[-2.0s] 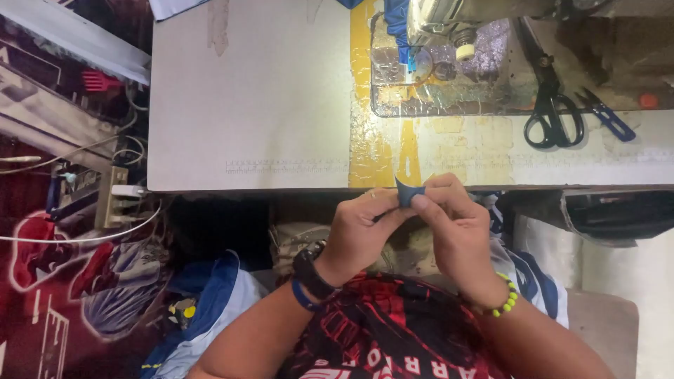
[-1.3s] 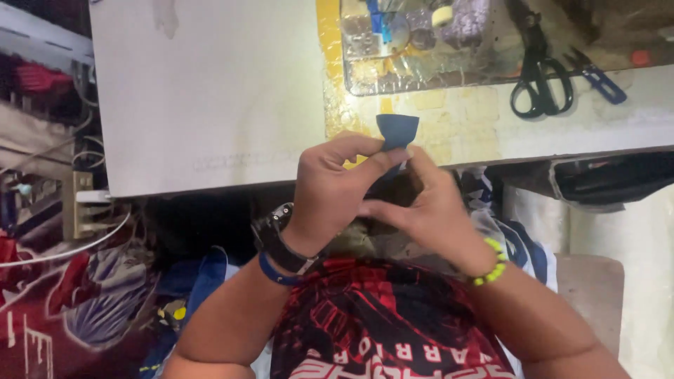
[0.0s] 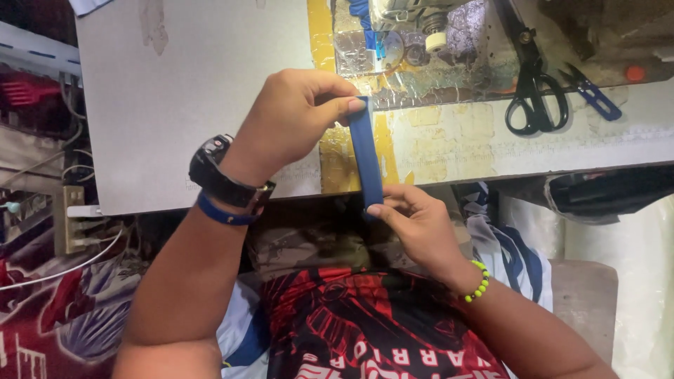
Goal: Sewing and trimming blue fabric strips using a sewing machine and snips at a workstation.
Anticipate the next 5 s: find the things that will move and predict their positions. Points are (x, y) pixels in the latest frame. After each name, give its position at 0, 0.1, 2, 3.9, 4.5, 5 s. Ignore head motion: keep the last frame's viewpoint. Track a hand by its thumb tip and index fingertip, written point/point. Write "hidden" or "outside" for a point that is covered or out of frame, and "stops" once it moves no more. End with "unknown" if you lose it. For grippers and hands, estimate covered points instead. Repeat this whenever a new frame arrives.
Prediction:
folded blue fabric strip: (368, 168) (368, 168) (379, 142) (380, 150) (379, 139) (379, 136)
left hand: (360, 104)/(362, 104) (360, 105)/(360, 106) (387, 75)/(373, 55) unknown

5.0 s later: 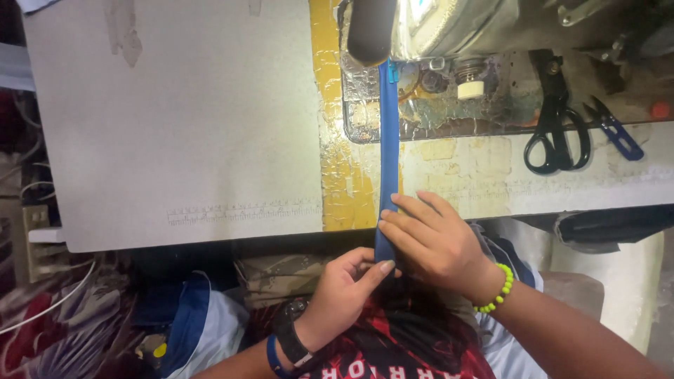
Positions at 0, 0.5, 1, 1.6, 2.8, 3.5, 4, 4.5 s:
folded blue fabric strip: (389, 174) (385, 172) (385, 158) (389, 174) (382, 171) (355, 152) (358, 148) (359, 147)
left hand: (388, 264)/(391, 261) (383, 246)/(384, 243) (379, 232)/(390, 237) (396, 266)/(394, 274) (376, 240)/(377, 238) (315, 201)/(322, 207) stops
right hand: (397, 248)/(383, 227) (391, 170)/(381, 167) (416, 129)/(397, 118) (414, 227)/(407, 213) (391, 133)/(379, 131) (367, 255)/(394, 200) (361, 233)/(390, 173) (358, 210)/(389, 151)

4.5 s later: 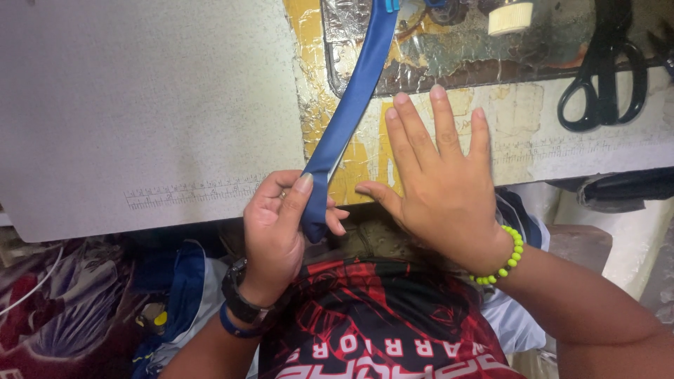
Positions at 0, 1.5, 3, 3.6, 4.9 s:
folded blue fabric strip: (352, 107) (364, 154) (382, 120) (357, 86) (373, 80)
blue thread snips: (664, 51) (664, 51) (664, 51) (664, 51) (621, 124)
left hand: (306, 182)/(312, 184) (344, 220)/(346, 220) (385, 225)/(384, 220) (322, 160)/(327, 162) (385, 151)/(377, 146)
right hand: (353, 187)/(390, 111) (363, 214)/(383, 138) (392, 139)/(380, 135) (418, 154)/(413, 141) (625, 145)/(612, 127)

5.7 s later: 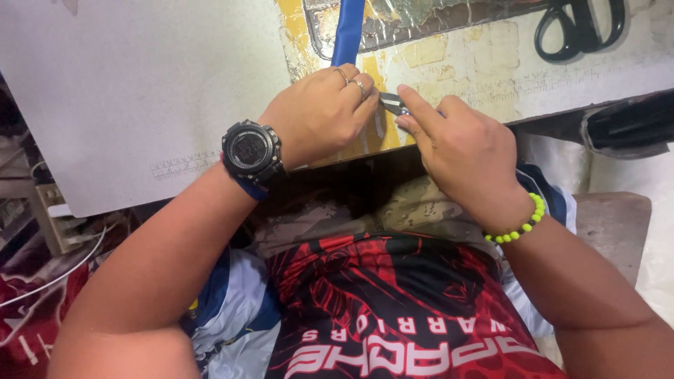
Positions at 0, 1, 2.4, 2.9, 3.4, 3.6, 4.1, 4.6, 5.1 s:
folded blue fabric strip: (349, 36) (333, 28) (333, 28) (333, 28) (333, 28) (333, 28) (333, 28) (358, 42) (348, 24)
blue thread snips: (398, 106) outside (666, 9) (670, 1) (439, 118) (649, 16) (652, 8) (664, 8) (664, 8)
left hand: (366, 100)/(365, 98) (387, 197)/(371, 197) (401, 207)/(354, 227) (345, 98)/(355, 108) (360, 90)/(359, 97) (364, 188)/(365, 188) (354, 141)/(318, 169) (369, 125)/(371, 122) (342, 103)/(366, 107)
right hand: (404, 120)/(405, 92) (656, 3)/outside (367, 139)/(363, 114) (661, 16)/(652, 42) (432, 127)/(439, 107) (598, 25)/(622, 4) (627, 22)/(647, 9) (462, 99)/(465, 82) (382, 112)/(397, 93)

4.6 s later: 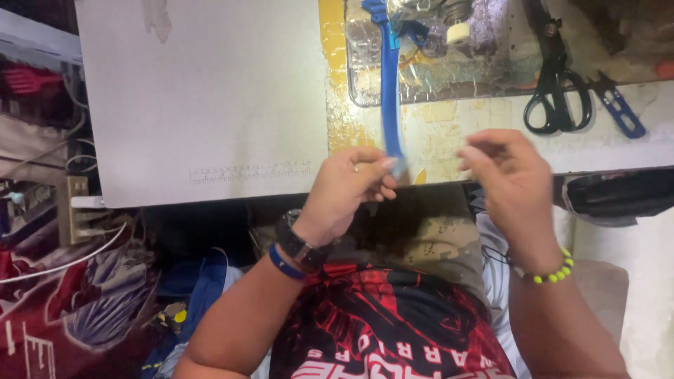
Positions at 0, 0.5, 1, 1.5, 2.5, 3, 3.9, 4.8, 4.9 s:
folded blue fabric strip: (390, 93) (386, 79) (377, 78) (388, 97) (393, 96) (398, 101) (396, 100) (388, 85) (388, 74)
left hand: (388, 158)/(388, 157) (370, 137)/(388, 143) (320, 165)/(325, 184) (366, 125)/(387, 147) (400, 179)/(401, 176) (394, 163)/(398, 165) (393, 173)/(391, 189) (398, 114)/(389, 83) (397, 114)/(388, 84)
right hand: (466, 147)/(470, 135) (399, 149)/(414, 137) (349, 142)/(371, 140) (401, 162)/(402, 131) (402, 167)/(409, 132) (406, 166)/(412, 134) (410, 177)/(401, 175) (400, 194)/(392, 189) (400, 189)/(393, 184)

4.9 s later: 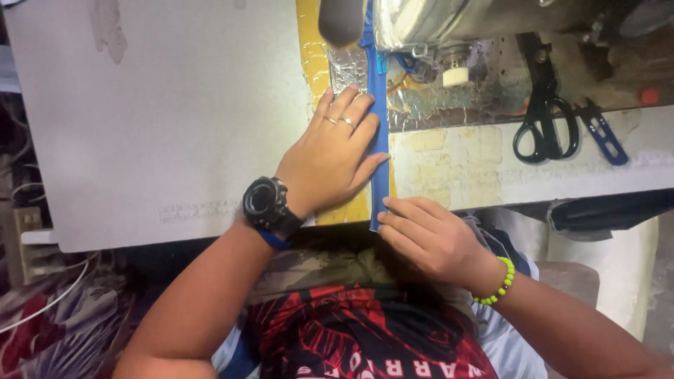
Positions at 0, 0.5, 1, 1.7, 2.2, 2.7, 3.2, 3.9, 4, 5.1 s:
folded blue fabric strip: (379, 132) (372, 86) (373, 78) (368, 23) (350, 57) stops
two-tone blue fabric strips: hidden hidden outside outside outside (190, 158) (246, 342) outside hidden (148, 254)
left hand: (386, 156)/(375, 122) (376, 140)/(372, 122) (365, 142)/(375, 124) (369, 101)/(371, 88) (370, 79)/(361, 74) (302, 181)/(315, 163) (308, 179)/(306, 174) (212, 149)/(223, 134) (362, 198)/(364, 192) (283, 148)/(259, 101)
right hand: (391, 238)/(383, 230) (382, 168)/(378, 165) (375, 137)/(378, 126) (478, 110)/(470, 95) (621, 119)/outside (614, 116)/(616, 159) (610, 123)/(611, 116) unknown

